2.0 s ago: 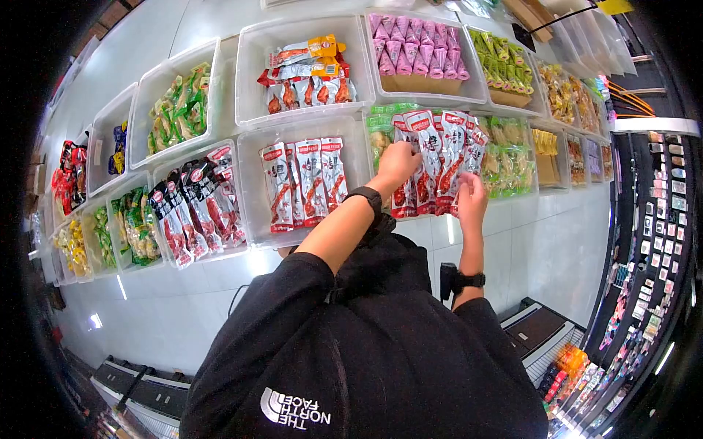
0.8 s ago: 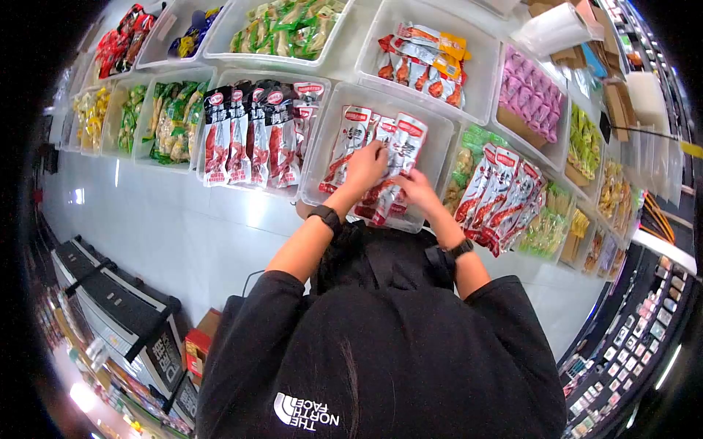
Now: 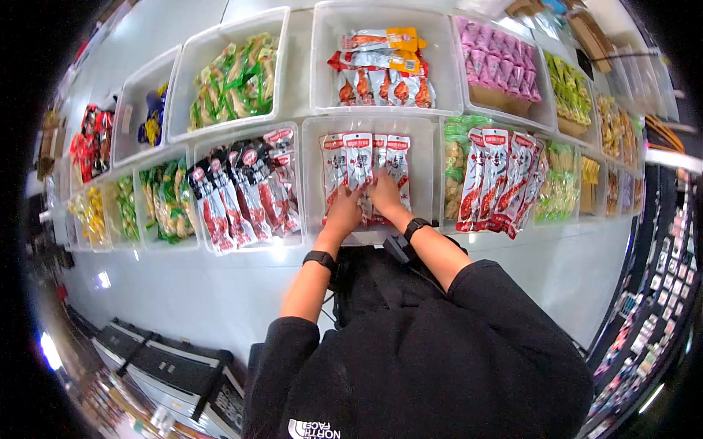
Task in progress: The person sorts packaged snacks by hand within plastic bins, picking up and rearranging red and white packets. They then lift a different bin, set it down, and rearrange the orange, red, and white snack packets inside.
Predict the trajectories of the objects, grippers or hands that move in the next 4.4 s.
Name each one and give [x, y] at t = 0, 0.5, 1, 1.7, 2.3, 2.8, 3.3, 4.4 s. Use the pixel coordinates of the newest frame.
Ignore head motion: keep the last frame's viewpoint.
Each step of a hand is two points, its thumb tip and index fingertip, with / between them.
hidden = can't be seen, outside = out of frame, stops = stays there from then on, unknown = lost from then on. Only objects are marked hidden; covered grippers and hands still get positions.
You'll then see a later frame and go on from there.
red and white snack packet: [492, 178] [492, 178] [482, 174] [437, 178] [389, 172] [388, 168] [380, 171] [380, 171]
red and white snack packet: [471, 180] [471, 180] [471, 180] [471, 180] [471, 180] [471, 180] [481, 181] [402, 173]
left hand: [356, 205]/[361, 188] [446, 187]/[443, 183] [489, 176]/[478, 174] [422, 172]/[420, 174] [381, 194]/[376, 179] [382, 198]/[384, 179] [478, 190]/[466, 184] [391, 185]/[387, 181]
right hand: [372, 181]/[377, 174] [492, 177]/[494, 174] [499, 209]/[504, 202] [444, 184]/[446, 174] [394, 181]/[396, 177] [395, 195]/[400, 183] [519, 212]/[521, 206] [403, 210]/[403, 189]

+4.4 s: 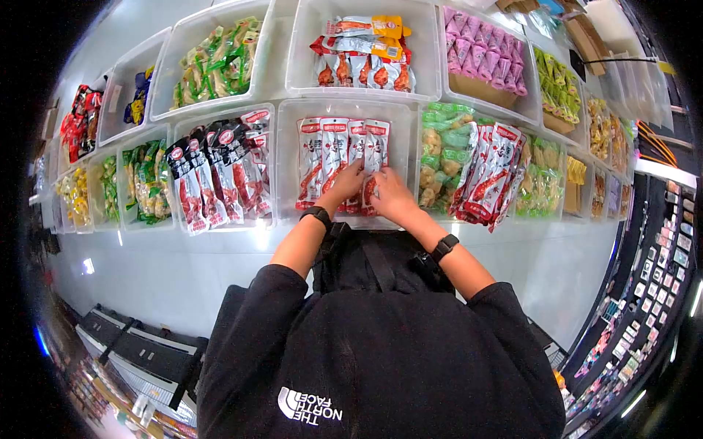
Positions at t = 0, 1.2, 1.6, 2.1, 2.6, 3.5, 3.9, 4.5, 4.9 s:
black and silver snack packet: [238, 167] [238, 167] [225, 151] [296, 141] [311, 156] [305, 163] stops
black and silver snack packet: hidden [210, 173] [210, 173] [210, 173] [210, 173] [210, 173] [199, 171] [342, 156] [335, 158]
left hand: [365, 167]/[362, 163] [248, 162]/[243, 162] [225, 158]/[219, 158] [277, 137]/[273, 134] [311, 187]/[304, 170] [220, 174]/[206, 175] [223, 174]/[207, 171] [347, 193]/[339, 170] [333, 192]/[333, 172]
right hand: [374, 193]/[376, 171] [343, 185]/[347, 172] [345, 186]/[346, 174] [306, 177]/[311, 146] [312, 173]/[317, 168] [340, 172]/[345, 172] [362, 166]/[363, 164] [342, 156]/[337, 160] [338, 149]/[346, 141]

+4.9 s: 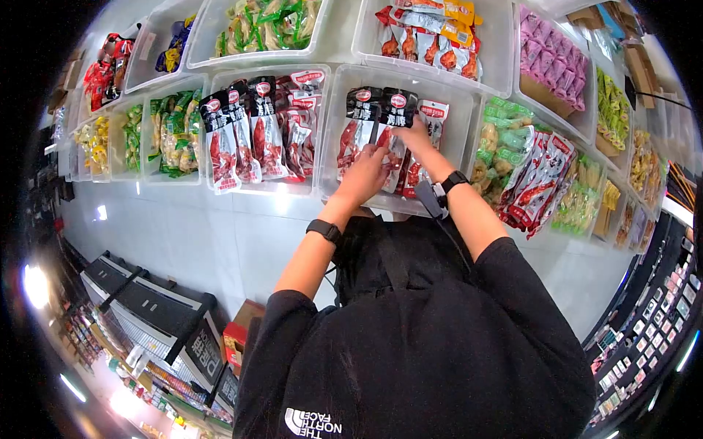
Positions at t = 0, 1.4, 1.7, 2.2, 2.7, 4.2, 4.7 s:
black and silver snack packet: [392, 134] [380, 146] [380, 146] [380, 146] [380, 146] hidden hidden
black and silver snack packet: [265, 127] [265, 127] [265, 127] [265, 127] [254, 130] [387, 135] [387, 133]
left hand: [383, 169]/[387, 148] [319, 165]/[321, 156] [262, 155]/[247, 150] [284, 138]/[252, 127] [280, 147]/[252, 138] [377, 178]/[378, 172] [377, 176]/[378, 168]
right hand: [392, 125]/[401, 118] [402, 133]/[411, 123] [378, 152]/[385, 145] [421, 152]/[422, 148] [381, 151]/[400, 144] [394, 148]/[397, 143] [392, 147]/[396, 143]

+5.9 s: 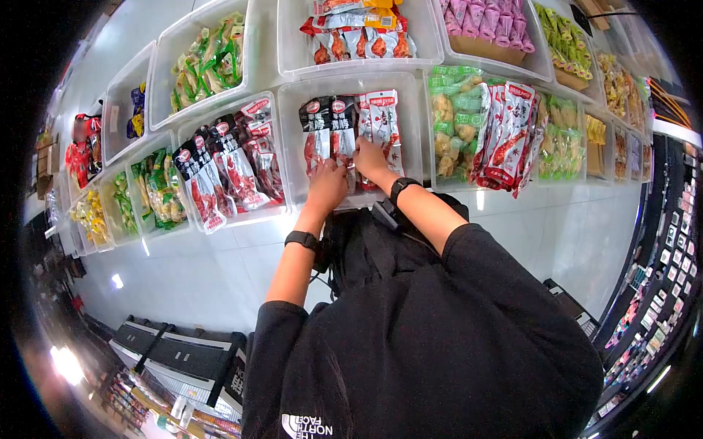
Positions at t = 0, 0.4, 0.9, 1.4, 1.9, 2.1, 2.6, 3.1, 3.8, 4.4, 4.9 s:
red and white snack packet: [511, 134] [511, 134] [502, 130] [500, 124] [407, 142] [379, 141] [371, 137] [361, 128] [359, 127] [353, 135] [353, 135]
left hand: [339, 174]/[341, 166] [347, 163]/[359, 153] [349, 151]/[355, 140] [347, 158]/[354, 152] [355, 167]/[356, 166] [349, 165]/[352, 163] [349, 168]/[355, 160] [351, 166]/[358, 156] [357, 163]/[361, 152] [266, 168]/[268, 165] [304, 188]/[307, 183]
right hand: [354, 147]/[358, 140] [418, 133]/[418, 129] [509, 124]/[530, 121] [510, 117]/[516, 116] [406, 136]/[404, 121] [385, 130]/[383, 120] [380, 128]/[381, 116] [367, 133]/[372, 116] [369, 134]/[373, 111] [378, 143]/[384, 140] [351, 172]/[354, 177]

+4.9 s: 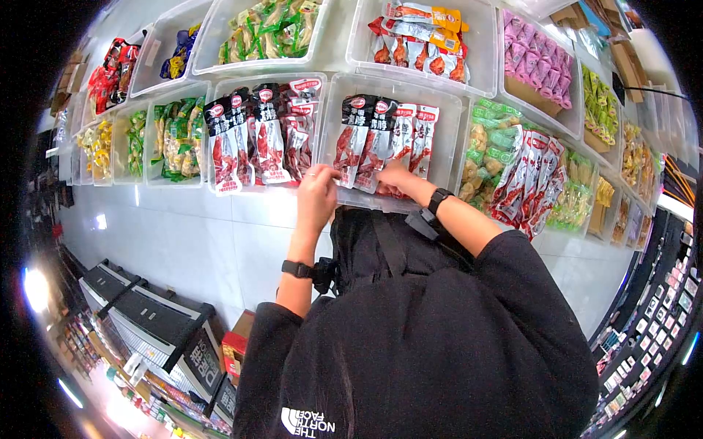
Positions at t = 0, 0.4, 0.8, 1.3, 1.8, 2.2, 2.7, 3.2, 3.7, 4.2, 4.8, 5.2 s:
black and silver snack packet: [269, 134] [269, 134] [269, 134] [269, 134] [269, 134] [264, 128] [272, 132] [351, 121] [346, 123] [343, 126] [343, 140] [343, 140]
left hand: [338, 178]/[342, 174] [354, 178]/[349, 167] [360, 181]/[347, 158] [359, 163]/[353, 157] [283, 151]/[252, 140] [272, 154]/[260, 141] [278, 159]/[267, 157] [357, 172]/[357, 152] [352, 176]/[351, 163] [354, 177]/[354, 167] [268, 156]/[254, 147] [243, 168]/[216, 157]
right hand: [377, 175]/[378, 181] [380, 176]/[384, 178] [378, 173]/[382, 174] [426, 152]/[423, 153] [403, 154]/[401, 151] [402, 156]/[402, 153] [332, 142]/[332, 135] [351, 137]/[354, 127] [353, 140]/[369, 116] [355, 139]/[368, 118] [364, 144]/[373, 134] [396, 140]/[398, 136]

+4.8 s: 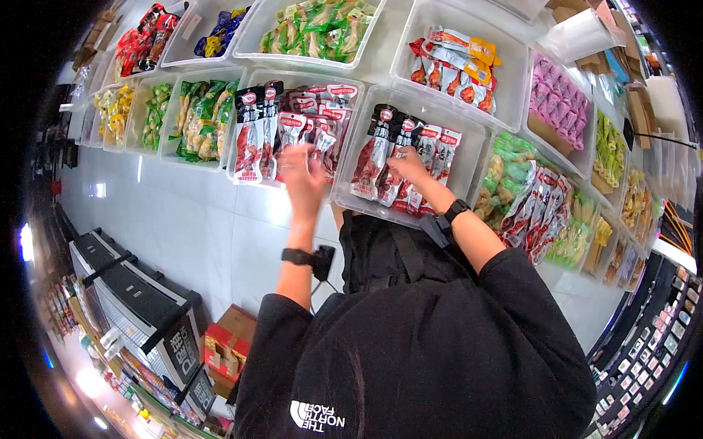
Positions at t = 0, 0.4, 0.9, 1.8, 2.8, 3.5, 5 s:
black and silver snack packet: [249, 135] [254, 126] [250, 128] [410, 155] [404, 139] hidden [405, 133]
black and silver snack packet: [270, 128] [270, 128] [270, 128] [270, 128] [307, 146] [389, 139] [415, 163]
left hand: [297, 152]/[285, 140] [266, 160]/[241, 145] [253, 163]/[241, 155] [375, 174]/[369, 146] [323, 186]/[304, 163] [376, 176]/[376, 151] [397, 171]/[388, 158]
right hand: [388, 158]/[397, 149] [420, 158]/[421, 154] [430, 163]/[429, 160] [408, 160]/[408, 152] [375, 155]/[388, 143] [409, 154]/[401, 148] [414, 162]/[422, 156]

